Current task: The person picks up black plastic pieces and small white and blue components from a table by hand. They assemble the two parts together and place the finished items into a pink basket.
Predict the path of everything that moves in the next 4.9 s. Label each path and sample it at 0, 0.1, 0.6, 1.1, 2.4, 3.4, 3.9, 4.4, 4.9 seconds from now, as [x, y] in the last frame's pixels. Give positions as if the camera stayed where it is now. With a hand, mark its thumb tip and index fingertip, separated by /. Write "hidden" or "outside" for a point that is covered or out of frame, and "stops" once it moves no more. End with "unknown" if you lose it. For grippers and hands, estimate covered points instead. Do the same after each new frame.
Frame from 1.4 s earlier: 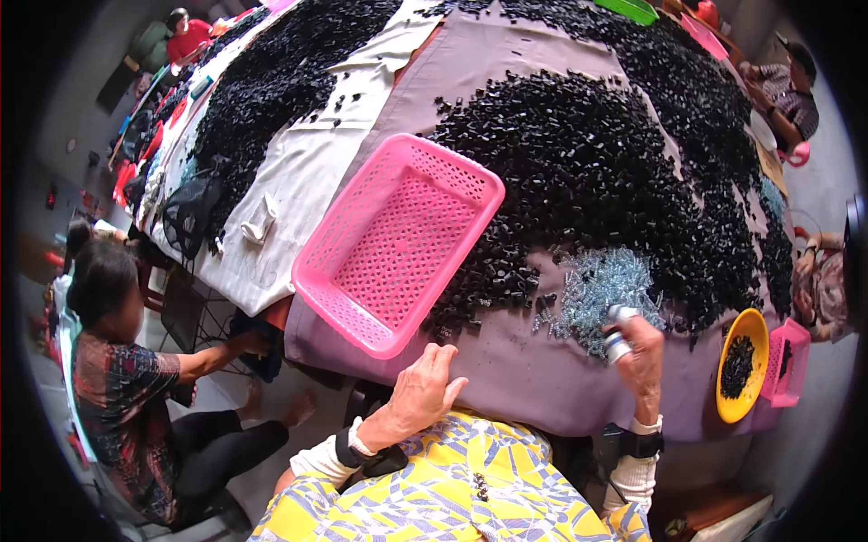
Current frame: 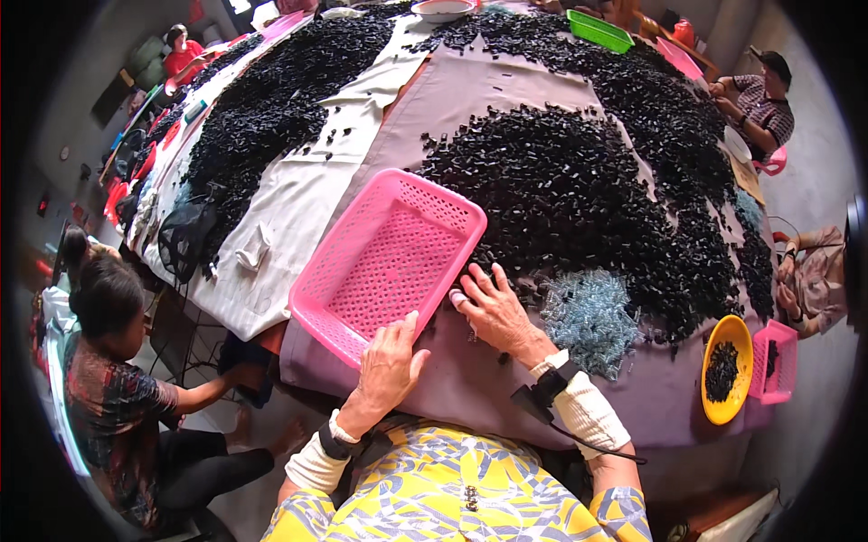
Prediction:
left hand: [421, 355]/[414, 313] [439, 358]/[431, 316] [518, 363]/[532, 337] [547, 353]/[555, 319] [481, 405]/[485, 383] [449, 418]/[450, 409] [439, 423]/[437, 410] [447, 387]/[439, 376] [431, 374]/[425, 350]
right hand: [465, 319]/[453, 298] [494, 309]/[484, 284] [564, 314]/[579, 287] [593, 303]/[608, 281] [581, 356]/[592, 345] [610, 432]/[608, 424] [692, 400]/[699, 386] [566, 354]/[564, 336] [483, 361]/[471, 342]

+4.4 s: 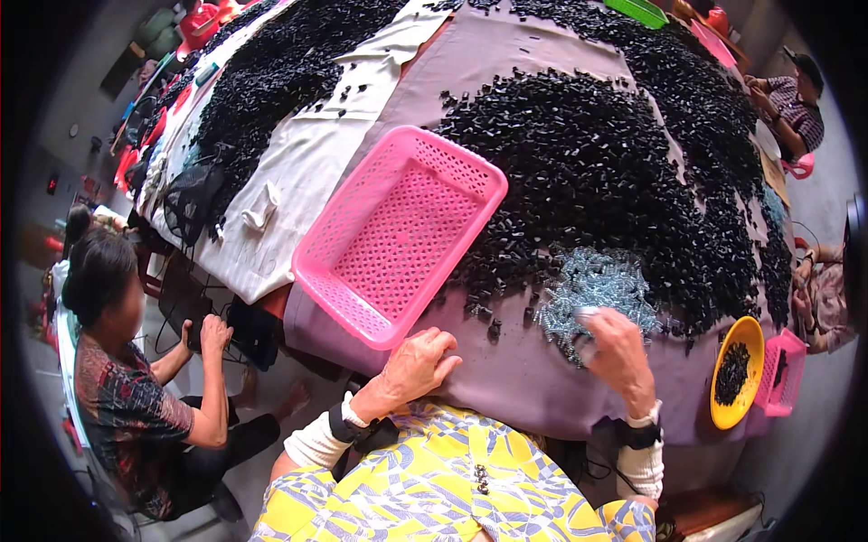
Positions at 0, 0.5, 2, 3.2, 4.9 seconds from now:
left hand: [456, 361]/[449, 349] [440, 347]/[436, 321] [523, 335]/[531, 298] [464, 347]/[464, 318] [485, 340]/[474, 281]
right hand: [583, 338]/[583, 320] [496, 337]/[485, 316] [543, 270]/[552, 238] [564, 298]/[566, 268] [487, 310]/[488, 271]

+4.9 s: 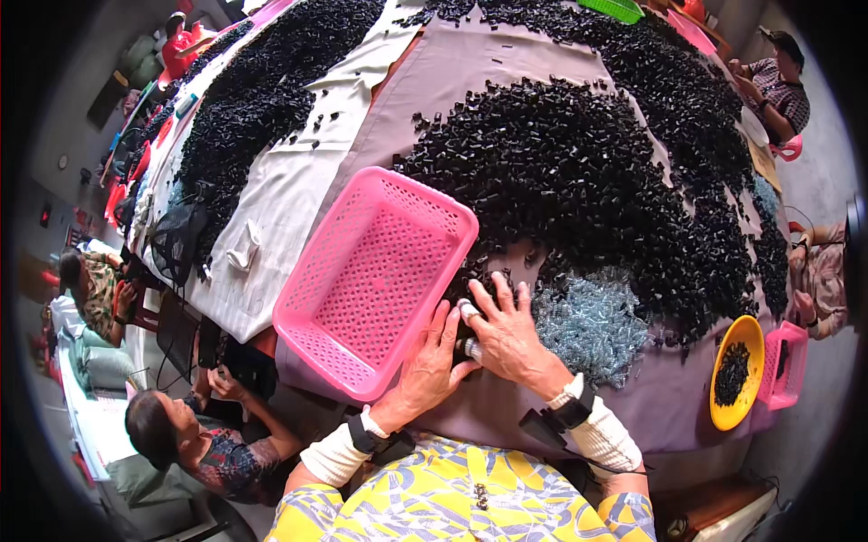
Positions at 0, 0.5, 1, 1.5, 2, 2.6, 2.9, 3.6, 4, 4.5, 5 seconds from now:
small black plastic piece: hidden hidden hidden hidden hidden hidden hidden [486, 349] [491, 335] [511, 342] [550, 332]
left hand: [472, 366]/[455, 311] [517, 353]/[507, 303] [505, 369]/[503, 324] [495, 362]/[489, 317] [492, 368]/[498, 327] [495, 362]/[498, 327] [488, 359]/[487, 326] [481, 332]/[490, 330] [480, 319]/[496, 320] [504, 334]/[513, 331] [540, 330]/[542, 334]
right hand: [471, 337]/[469, 299] [537, 334]/[551, 296] [528, 337]/[534, 301] [572, 308]/[576, 284] [589, 328]/[585, 310] [568, 339]/[563, 319] [523, 349]/[518, 335] [512, 353]/[514, 337] [577, 333]/[574, 318] [564, 328]/[569, 319] [557, 342]/[558, 326]

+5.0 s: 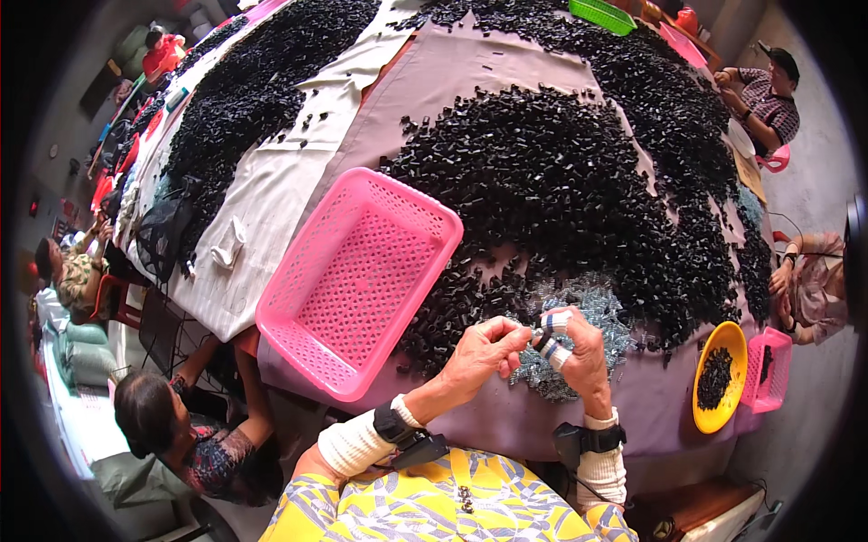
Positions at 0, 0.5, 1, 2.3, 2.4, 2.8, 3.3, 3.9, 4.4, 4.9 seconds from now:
small black plastic piece: [533, 335] hidden hidden hidden hidden [467, 327] [480, 323] [474, 326] [465, 323] [524, 343]
left hand: [524, 333]/[525, 337] [531, 362]/[533, 341] [511, 347]/[515, 334] [502, 324]/[503, 314] [502, 329]/[502, 321] [459, 291]/[487, 303] [453, 296]/[491, 298] [463, 326]/[472, 307] [463, 325]/[466, 311] [514, 345]/[518, 336]
right hand: [540, 345]/[542, 329] [538, 317]/[531, 284] [524, 310]/[497, 295] [484, 367]/[493, 297] [482, 369]/[493, 293] [510, 338]/[519, 293] [484, 338]/[486, 319] [477, 340]/[480, 317] [545, 310]/[541, 292] [534, 343]/[533, 330]

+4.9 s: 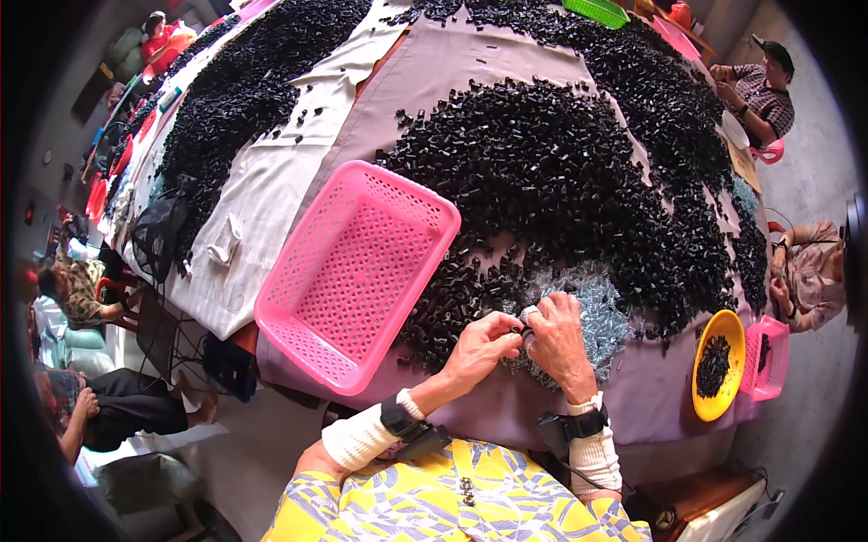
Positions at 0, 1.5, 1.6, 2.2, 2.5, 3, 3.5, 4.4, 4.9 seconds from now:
small black plastic piece: [523, 332] [513, 316] [512, 316] [510, 317] [509, 313] [481, 312] [481, 319] [484, 324] [490, 326]
left hand: [513, 334]/[517, 325] [516, 324]/[515, 312] [515, 322]/[513, 309] [516, 324]/[515, 309] [515, 319]/[512, 307] [488, 317]/[483, 306] [488, 324]/[484, 312] [491, 330]/[487, 318] [498, 330]/[494, 322]
right hand: [533, 332]/[532, 319] [545, 328]/[545, 319] [552, 323]/[551, 315] [530, 328]/[527, 317] [535, 323]/[535, 312] [521, 352]/[518, 338] [507, 349]/[508, 338] stops

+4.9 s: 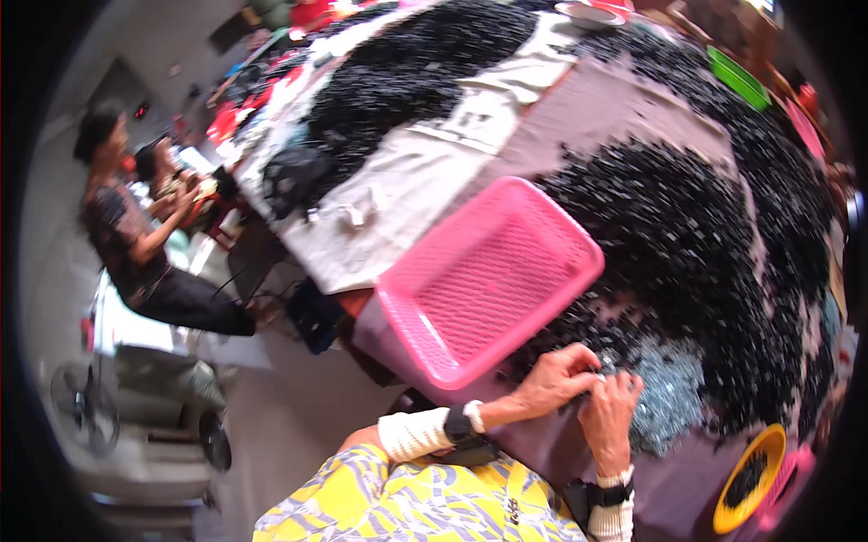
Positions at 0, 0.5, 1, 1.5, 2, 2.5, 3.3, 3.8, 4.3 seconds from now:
small black plastic piece: [589, 371] [593, 375] [597, 379] [604, 380] [587, 364] [590, 372] [612, 384] [619, 381] [617, 376]
left hand: [594, 377]/[593, 368] [598, 381]/[598, 371] [597, 386]/[600, 379] [605, 386]/[607, 377] [588, 372]/[590, 360] [588, 381]/[596, 368] [605, 392]/[616, 379] [611, 388]/[624, 372] [613, 383]/[624, 368]
right hand: [589, 399]/[592, 390] [598, 405]/[606, 394] [608, 404]/[618, 390] [607, 398]/[618, 383] [614, 397]/[617, 381] [606, 396]/[612, 380] [620, 390]/[623, 374] [623, 386]/[627, 372] [615, 386]/[626, 371]

